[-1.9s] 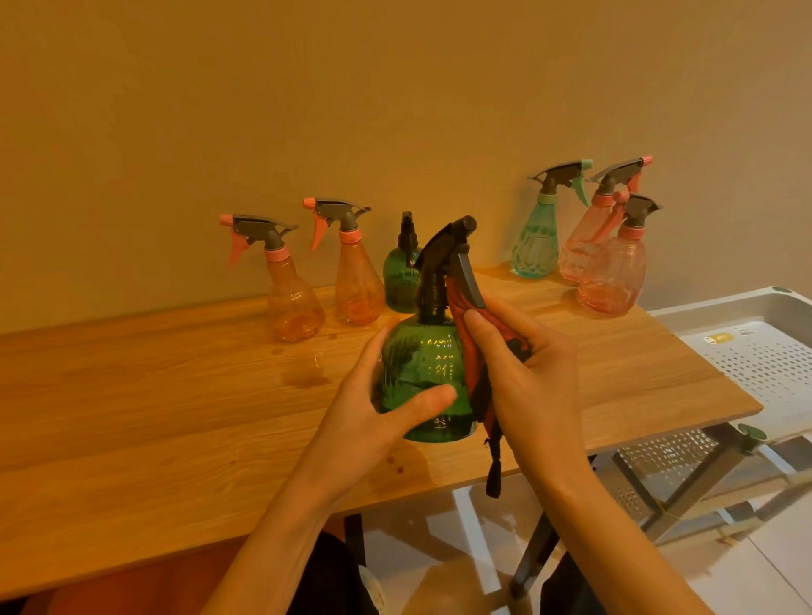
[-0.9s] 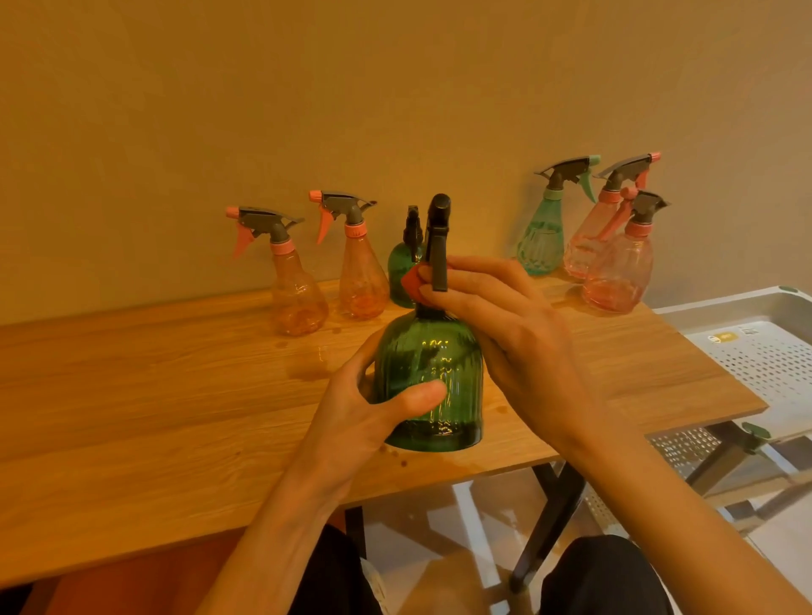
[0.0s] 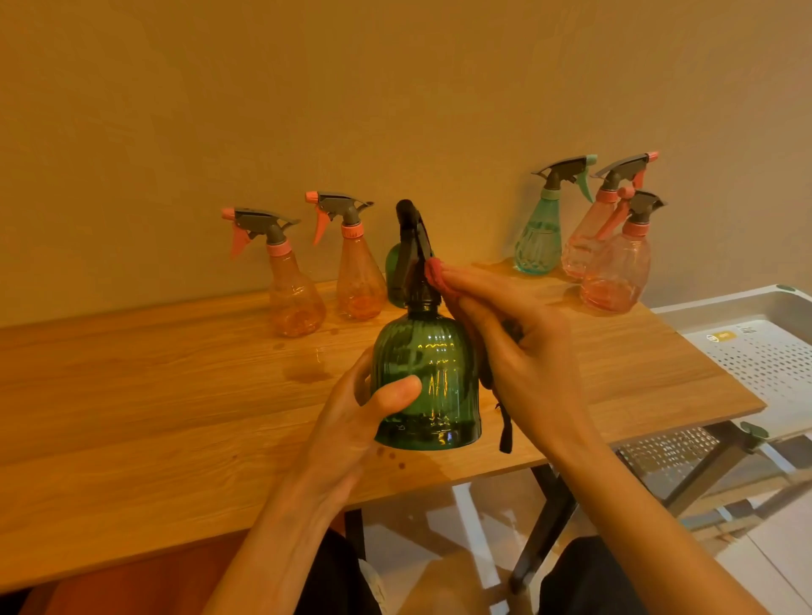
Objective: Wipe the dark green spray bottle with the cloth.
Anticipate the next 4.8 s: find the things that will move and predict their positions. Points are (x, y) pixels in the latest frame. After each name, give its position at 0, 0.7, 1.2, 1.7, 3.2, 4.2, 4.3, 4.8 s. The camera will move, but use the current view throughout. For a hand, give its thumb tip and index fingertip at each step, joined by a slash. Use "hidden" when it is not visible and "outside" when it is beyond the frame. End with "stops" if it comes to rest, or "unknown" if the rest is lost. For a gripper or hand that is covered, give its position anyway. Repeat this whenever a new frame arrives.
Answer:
dark green spray bottle: (425, 359) (430, 367) (423, 368) (417, 358) (425, 368) (436, 378) stops
red cloth with black trim: (439, 276) (428, 284) (419, 282) (425, 293) (427, 276) (434, 261) (422, 249) (427, 248)
left hand: (433, 385)/(420, 342) (458, 410)/(434, 339) (435, 407)/(422, 357) (417, 382)/(410, 340) (452, 415)/(423, 310) (462, 429)/(433, 325) stops
right hand: (463, 298)/(442, 269) (454, 311)/(429, 280) (449, 310)/(424, 284) (455, 314)/(429, 287) (451, 325)/(430, 281) (467, 303)/(444, 252) (457, 294)/(433, 244) (460, 299)/(437, 249)

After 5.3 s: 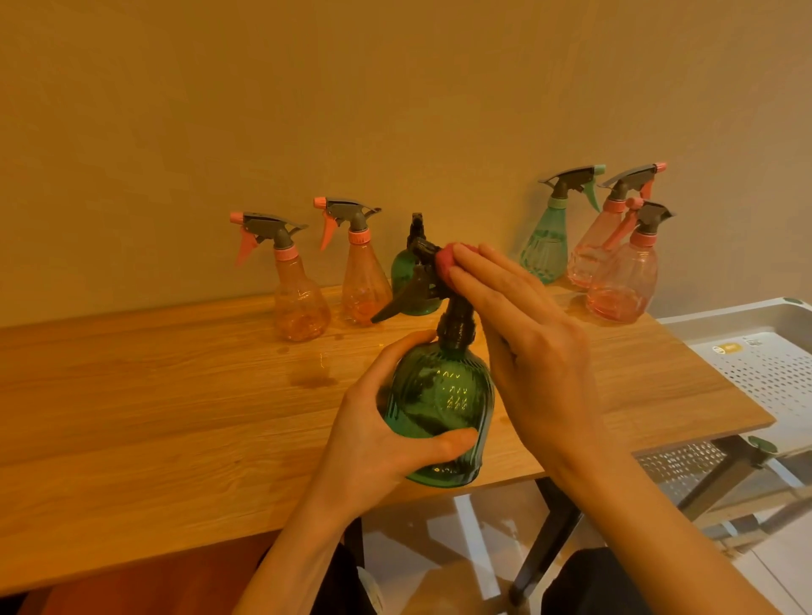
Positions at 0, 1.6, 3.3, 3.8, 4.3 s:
dark green spray bottle: (443, 388) (412, 397) (410, 387) (408, 386) (411, 379)
red cloth with black trim: (448, 261) (378, 303) hidden hidden (396, 288)
left hand: (477, 442)/(440, 335) (461, 421)/(433, 353) (448, 442)/(428, 374) (457, 443)/(434, 356) (457, 443)/(430, 348)
right hand: (477, 310)/(458, 255) (417, 346)/(375, 304) unknown

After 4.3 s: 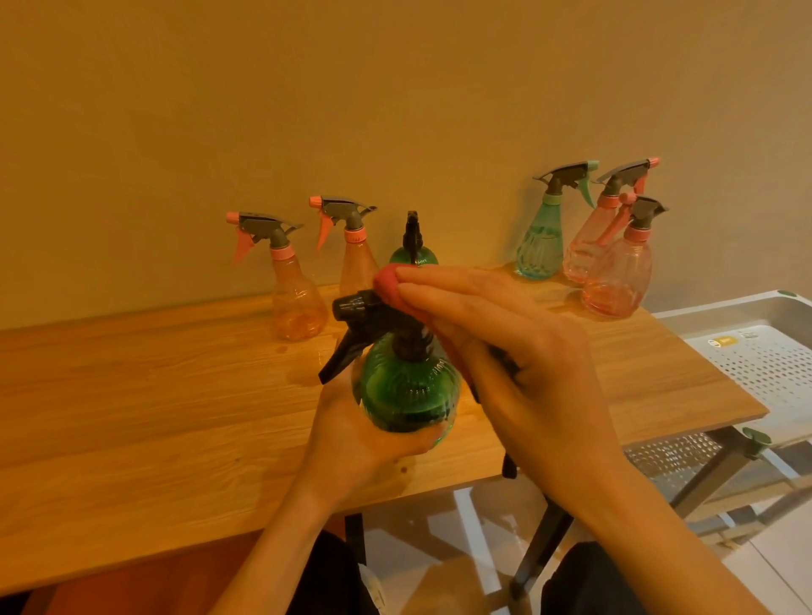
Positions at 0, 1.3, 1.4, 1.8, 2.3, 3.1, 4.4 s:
dark green spray bottle: (406, 374) (392, 340) (390, 337) (403, 334) (410, 329) (405, 306) (409, 307)
red cloth with black trim: (390, 284) (411, 380) (433, 366) (477, 417) (472, 397) (415, 337) (481, 383)
left hand: (452, 436)/(424, 344) (405, 354)/(400, 329) (412, 352)/(397, 323) (405, 332)/(403, 326) (436, 366)/(411, 327) (432, 334)/(403, 312) (439, 357)/(418, 317)
right hand: (443, 323)/(412, 279) (440, 422)/(413, 375) (459, 404)/(439, 361) (476, 387)/(461, 343) (466, 387)/(461, 352) (431, 389)/(423, 341) (461, 379)/(463, 341)

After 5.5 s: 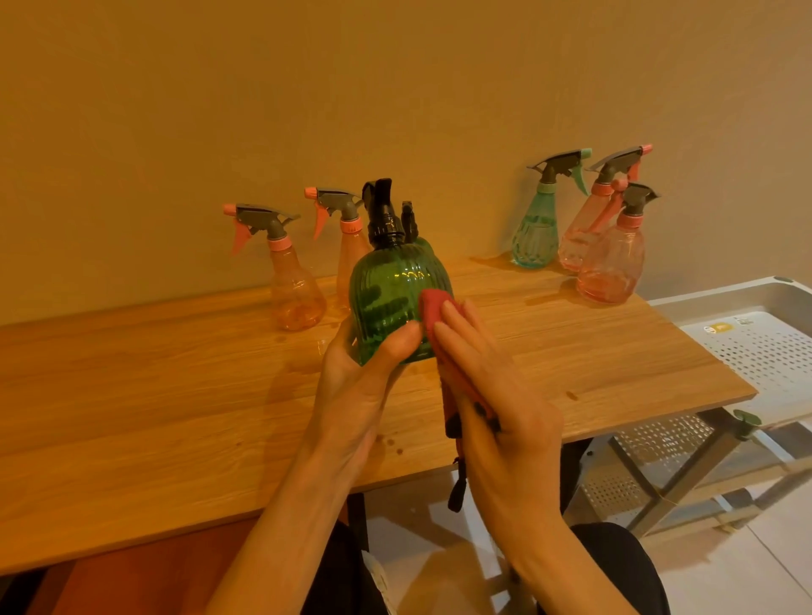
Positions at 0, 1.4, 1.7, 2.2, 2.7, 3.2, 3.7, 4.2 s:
red cloth with black trim: (440, 336) (467, 380) (446, 353) (455, 365) (468, 376) (468, 366) (467, 371) (435, 322)
left hand: (419, 332)/(407, 298) (427, 341)/(411, 302) (425, 334)/(409, 298) (422, 331)/(405, 293) (427, 332)/(410, 297) (418, 340)/(413, 307) (403, 332)/(402, 305) (434, 339)/(423, 310)
right hand: (438, 371)/(440, 321) (461, 354)/(465, 305) (439, 370)/(440, 319) (447, 371)/(448, 317) (467, 355)/(467, 302) (457, 353)/(459, 305) (461, 358)/(462, 309) (443, 379)/(437, 327)

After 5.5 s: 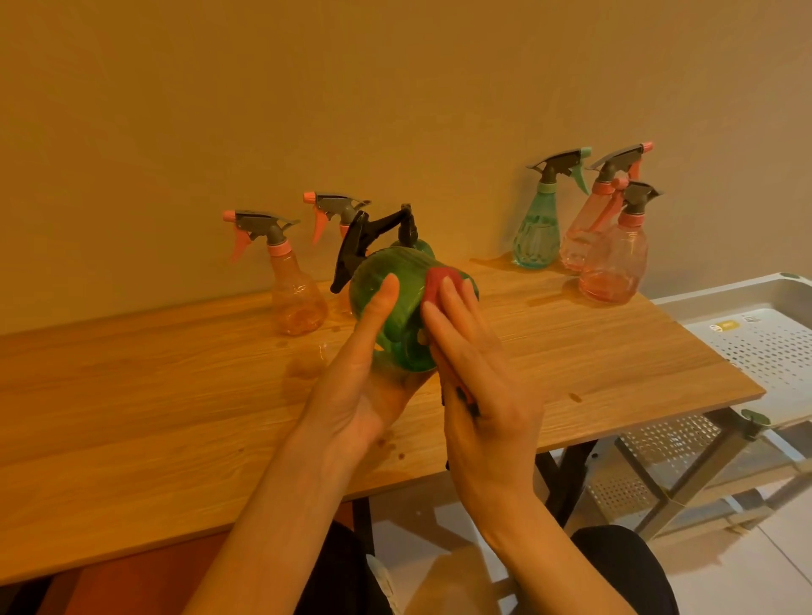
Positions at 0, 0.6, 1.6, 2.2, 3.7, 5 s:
dark green spray bottle: (405, 301) (413, 306) (406, 312) (410, 315) (415, 324) (425, 309)
red cloth with black trim: (440, 284) (423, 309) (454, 314) (432, 345) (429, 326) (480, 328)
left hand: (403, 286)/(440, 280) (394, 281)/(437, 287) (378, 278)/(419, 285) (377, 283)/(423, 290) (394, 295)/(436, 300) (422, 296)/(437, 286)
right hand: (432, 354)/(435, 303) (435, 358)/(422, 318) (469, 363)/(454, 323) (440, 402)/(427, 358) (440, 379)/(429, 336) (472, 370)/(476, 322)

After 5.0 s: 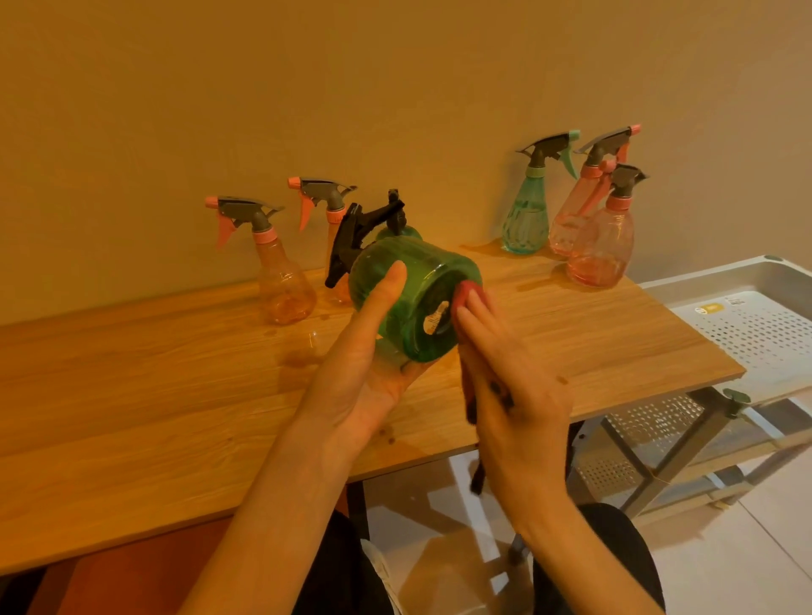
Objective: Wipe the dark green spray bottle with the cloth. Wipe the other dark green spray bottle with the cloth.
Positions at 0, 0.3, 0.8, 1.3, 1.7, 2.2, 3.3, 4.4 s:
dark green spray bottle: (409, 290) (430, 273) (528, 239) (536, 235) (540, 238) (544, 238) (537, 242) (537, 242)
red cloth with black trim: (467, 311) (479, 403) (584, 352) (571, 312) (571, 299) (577, 297) (476, 304) (461, 270)
left hand: (407, 279)/(424, 270) (471, 289)/(428, 250) (563, 289)/(494, 221) (549, 276)/(514, 224) (553, 275)/(521, 227) (559, 273)/(522, 226) (400, 292)/(376, 251) (426, 264)/(394, 227)
right hand: (459, 353)/(463, 305) (482, 349)/(482, 315) (580, 304)/(549, 295) (565, 287)/(561, 284) (567, 274)/(568, 271) (572, 274)/(572, 267) (465, 271)/(464, 276) (450, 246)/(452, 250)

